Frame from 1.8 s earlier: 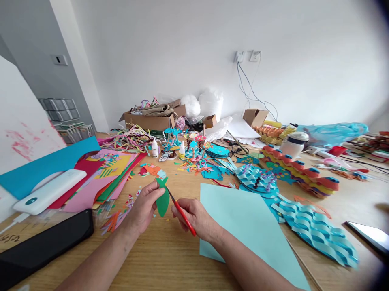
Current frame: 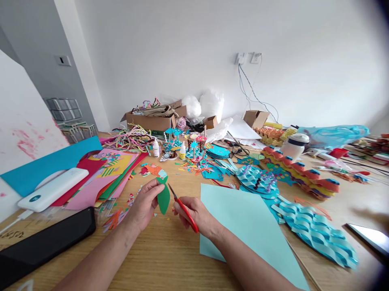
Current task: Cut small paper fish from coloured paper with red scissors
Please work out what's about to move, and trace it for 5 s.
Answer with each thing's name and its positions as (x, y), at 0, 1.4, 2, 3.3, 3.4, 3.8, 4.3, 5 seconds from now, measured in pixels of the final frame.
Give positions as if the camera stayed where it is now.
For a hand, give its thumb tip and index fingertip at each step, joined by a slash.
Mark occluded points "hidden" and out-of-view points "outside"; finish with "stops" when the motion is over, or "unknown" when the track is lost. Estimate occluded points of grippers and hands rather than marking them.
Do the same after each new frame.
red scissors: (184, 210) (197, 192) (201, 191) (186, 195) (187, 196) (190, 192) (195, 200) (191, 197)
green paper fish with red and yellow stripes: (163, 196) (177, 188) (179, 192) (173, 199) (172, 198) (171, 191) (152, 164) (158, 194)
left hand: (167, 186)/(163, 192) (173, 190)/(174, 190) (176, 196)/(180, 187) (175, 192)/(172, 195) (174, 191)/(171, 193) (174, 186)/(171, 187) (152, 161)/(146, 158) (162, 182)/(166, 176)
right hand: (172, 201)/(177, 217) (184, 197)/(187, 192) (187, 190)/(189, 191) (180, 206)/(180, 203) (179, 207)/(179, 203) (176, 198)/(182, 200) (199, 205)/(201, 207) (176, 186)/(174, 186)

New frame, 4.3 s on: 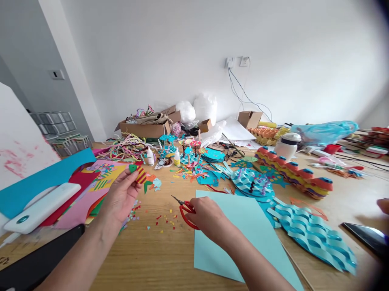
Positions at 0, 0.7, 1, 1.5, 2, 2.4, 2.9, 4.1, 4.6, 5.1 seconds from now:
red scissors: (187, 210) (184, 202) stops
green paper fish with red and yellow stripes: (140, 176) (146, 208) (144, 215) (144, 223) (142, 223) (154, 219) (162, 223) (152, 215) (152, 191) (159, 194)
left hand: (140, 173)/(134, 171) (151, 195)/(156, 187) (152, 199)/(159, 188) (153, 206)/(159, 183) (150, 205)/(156, 181) (158, 205)/(162, 183) (164, 208)/(163, 185) (157, 204)/(159, 181) (152, 191)/(150, 186) (144, 184)/(151, 187)
right hand: (192, 214)/(193, 216) (167, 196)/(166, 196) (160, 187)/(161, 195) (165, 185)/(166, 192) (160, 188)/(162, 190) (164, 184)/(162, 187) (168, 186)/(167, 188) (165, 193)/(166, 200) (171, 220)/(163, 213) (164, 201)/(165, 207)

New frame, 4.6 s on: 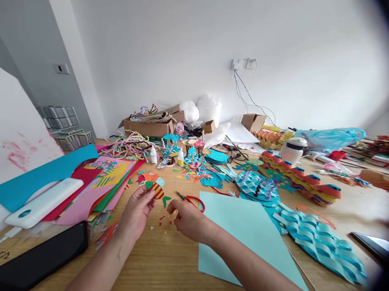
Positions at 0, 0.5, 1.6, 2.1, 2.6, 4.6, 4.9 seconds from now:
green paper fish with red and yellow stripes: (157, 192) (165, 195) (178, 175) (169, 173) (164, 172) (162, 175) (162, 175)
left hand: (158, 191)/(155, 186) (150, 183)/(157, 187) (171, 221)/(184, 224) (173, 218)/(184, 220) (170, 211)/(181, 213) unknown
right hand: (175, 222)/(168, 214) (169, 202)/(170, 209) (180, 179)/(181, 180) (170, 170)/(171, 169) (166, 172)/(168, 169) (191, 218)/(185, 222) (191, 218)/(186, 223)

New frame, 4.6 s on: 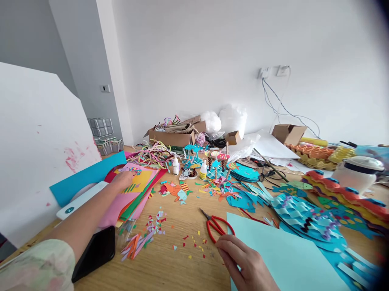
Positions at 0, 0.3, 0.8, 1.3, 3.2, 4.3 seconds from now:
small green and yellow striped paper fish: hidden (132, 174) (156, 168) (188, 177) (190, 185) (188, 185)
right hand: (222, 248)/(214, 250) (222, 248)/(215, 252) (222, 247)/(215, 252) (224, 246)/(217, 254) (223, 246)/(221, 258) (222, 250)/(217, 256)

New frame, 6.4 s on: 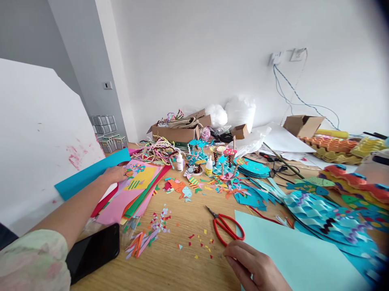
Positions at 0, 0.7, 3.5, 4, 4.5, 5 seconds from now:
purple paper fish with yellow and green stripes: (134, 184) (134, 184) (134, 184) (138, 178) (144, 171) (225, 203)
left hand: (127, 177)/(127, 174) (130, 176)/(130, 172) (139, 183)/(139, 180) (140, 184)/(139, 180) (150, 157)/(151, 157) (214, 201)/(221, 204)

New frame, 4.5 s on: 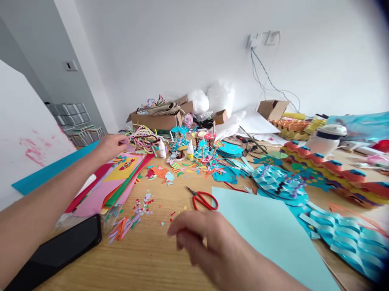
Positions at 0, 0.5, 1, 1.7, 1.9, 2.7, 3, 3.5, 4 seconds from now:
purple paper fish with yellow and green stripes: (119, 160) (195, 179) (192, 187) (186, 197) (189, 187) (177, 194) (174, 191) (174, 189) (179, 190)
left hand: (127, 146)/(129, 146) (188, 179)/(194, 181) (179, 178)/(185, 176) (191, 202)/(188, 199) (185, 202)/(184, 192) (181, 195)/(178, 190) (179, 192)/(175, 187) (176, 188)/(172, 186) (186, 195)/(183, 195)
right hand: (184, 223)/(173, 230) (203, 179)/(196, 183) (194, 191)/(196, 194) (191, 201)/(197, 202) (194, 190)/(199, 193) (201, 201)/(202, 201) (204, 202)/(202, 198) (191, 196)/(194, 192) (192, 196)/(196, 198)

